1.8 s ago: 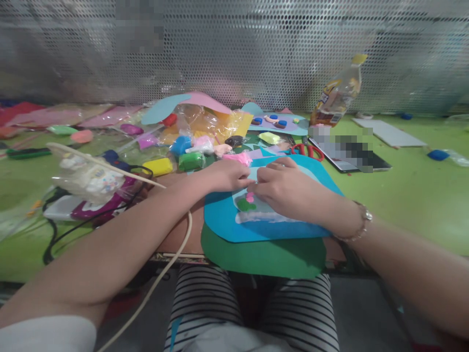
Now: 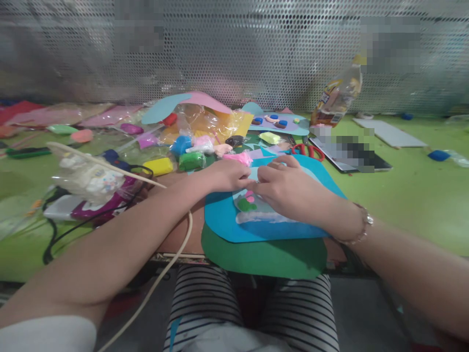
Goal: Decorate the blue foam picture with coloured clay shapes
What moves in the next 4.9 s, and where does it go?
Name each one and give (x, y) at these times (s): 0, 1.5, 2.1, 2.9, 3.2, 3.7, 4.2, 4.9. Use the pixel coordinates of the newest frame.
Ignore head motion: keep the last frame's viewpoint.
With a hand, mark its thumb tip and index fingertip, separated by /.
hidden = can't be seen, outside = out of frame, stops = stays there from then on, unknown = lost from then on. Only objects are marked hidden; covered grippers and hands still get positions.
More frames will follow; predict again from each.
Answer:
right hand: (258, 190)/(250, 189) (262, 188)/(254, 195) (263, 188)/(257, 189) (266, 188)/(259, 193) (265, 189)/(258, 194) (263, 189)/(258, 192) (261, 188)/(255, 195) (261, 191)/(254, 195)

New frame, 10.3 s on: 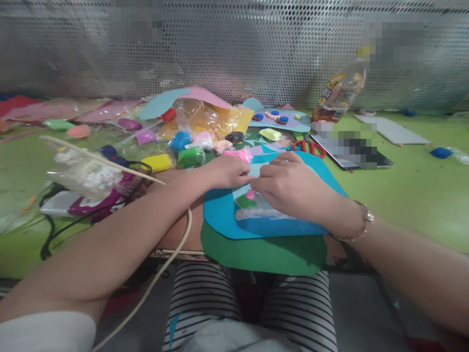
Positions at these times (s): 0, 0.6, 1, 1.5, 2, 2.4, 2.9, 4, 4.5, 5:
left hand: (251, 180)/(241, 182) (251, 180)/(242, 182) (250, 180)/(240, 181) (250, 181)/(239, 181) (251, 184)/(239, 182) (252, 183)/(239, 182) (253, 181)/(243, 182) (183, 169)/(181, 161) unknown
right hand: (261, 183)/(261, 192) (254, 186)/(253, 191) (256, 185)/(255, 190) (262, 179)/(263, 188) (267, 174)/(276, 189) (266, 176)/(275, 189) (264, 178)/(272, 191) (262, 166)/(272, 172) (275, 159)/(276, 155) (275, 157)/(275, 160)

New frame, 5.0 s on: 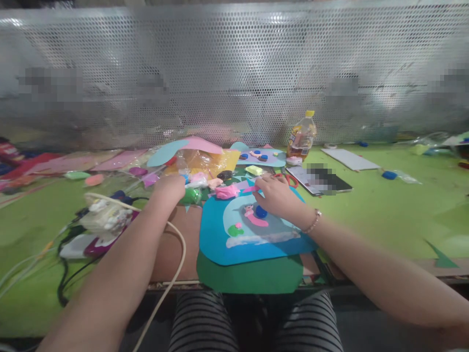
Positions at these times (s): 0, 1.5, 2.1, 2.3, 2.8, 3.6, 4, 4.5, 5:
yellow clay block: hidden (228, 191) (234, 194) (233, 196) (232, 201) (233, 198) (230, 200) (225, 191) (226, 193)
pink plastic sculpting tool: (250, 190) (240, 195) (240, 200) (239, 202) (243, 198) (246, 194) (240, 204) (250, 194) (246, 202)
left hand: (184, 191)/(185, 189) (243, 193)/(232, 189) (243, 197)/(240, 192) (242, 199)/(241, 197) (244, 200)/(240, 194) (244, 199)/(241, 191) (245, 202)/(242, 194) (235, 192)/(230, 187) (235, 194)/(230, 190)
right hand: (257, 191)/(258, 192) (247, 197)/(237, 196) (245, 197)/(239, 200) (242, 200)/(237, 203) (249, 197)/(246, 200) (248, 193)/(244, 195) (244, 200)/(239, 203) (258, 197)/(244, 193) (244, 203)/(238, 204)

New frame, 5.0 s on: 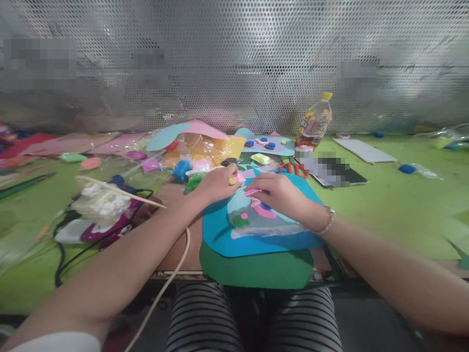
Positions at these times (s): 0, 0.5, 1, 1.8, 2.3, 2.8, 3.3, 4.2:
pink plastic sculpting tool: (253, 192) (246, 205) (240, 217) (242, 225) (251, 224) (251, 227) (249, 228) (252, 197)
right hand: (250, 193)/(244, 194) (249, 205)/(245, 209) (247, 214)/(237, 222) (248, 214)/(234, 212) (258, 212)/(247, 219) (256, 215)/(250, 219) (255, 217)/(249, 220) (252, 204)/(244, 209)

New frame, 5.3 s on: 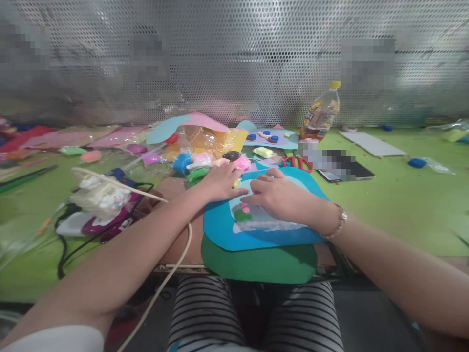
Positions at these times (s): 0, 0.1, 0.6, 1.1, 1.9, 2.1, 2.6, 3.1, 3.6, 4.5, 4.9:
right hand: (255, 199)/(249, 204) (255, 199)/(249, 204) (254, 201)/(248, 204) (255, 200)/(248, 204) (255, 196)/(259, 198) (254, 199)/(260, 202) (250, 202)/(256, 203) (251, 201)/(256, 202) (251, 196)/(257, 200) (251, 195)/(255, 199) (247, 208)/(253, 207)

